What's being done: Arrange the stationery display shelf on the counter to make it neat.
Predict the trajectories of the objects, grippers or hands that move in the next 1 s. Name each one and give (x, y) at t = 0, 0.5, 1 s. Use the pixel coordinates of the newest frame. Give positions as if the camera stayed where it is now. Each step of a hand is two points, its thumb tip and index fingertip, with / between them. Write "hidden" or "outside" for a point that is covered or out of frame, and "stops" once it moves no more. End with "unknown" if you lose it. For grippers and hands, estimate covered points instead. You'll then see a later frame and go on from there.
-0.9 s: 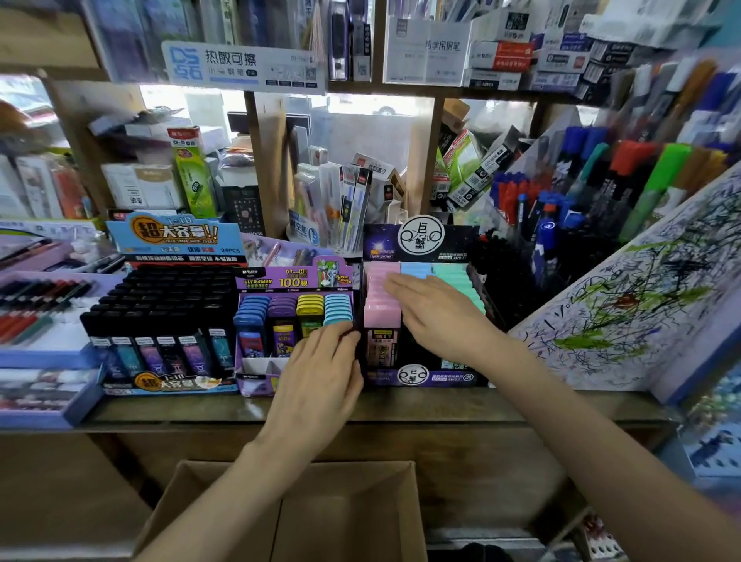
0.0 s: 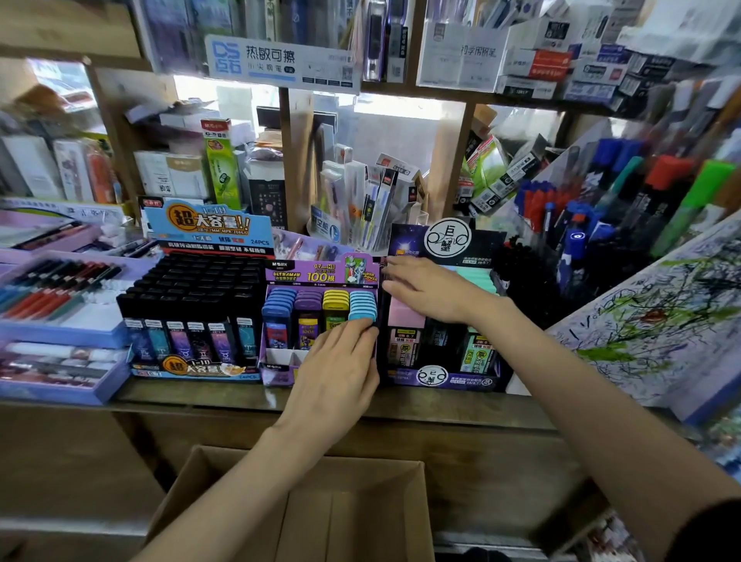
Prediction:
right hand: (384, 283)/(383, 274) (386, 321)/(378, 297) (481, 293)/(491, 265)

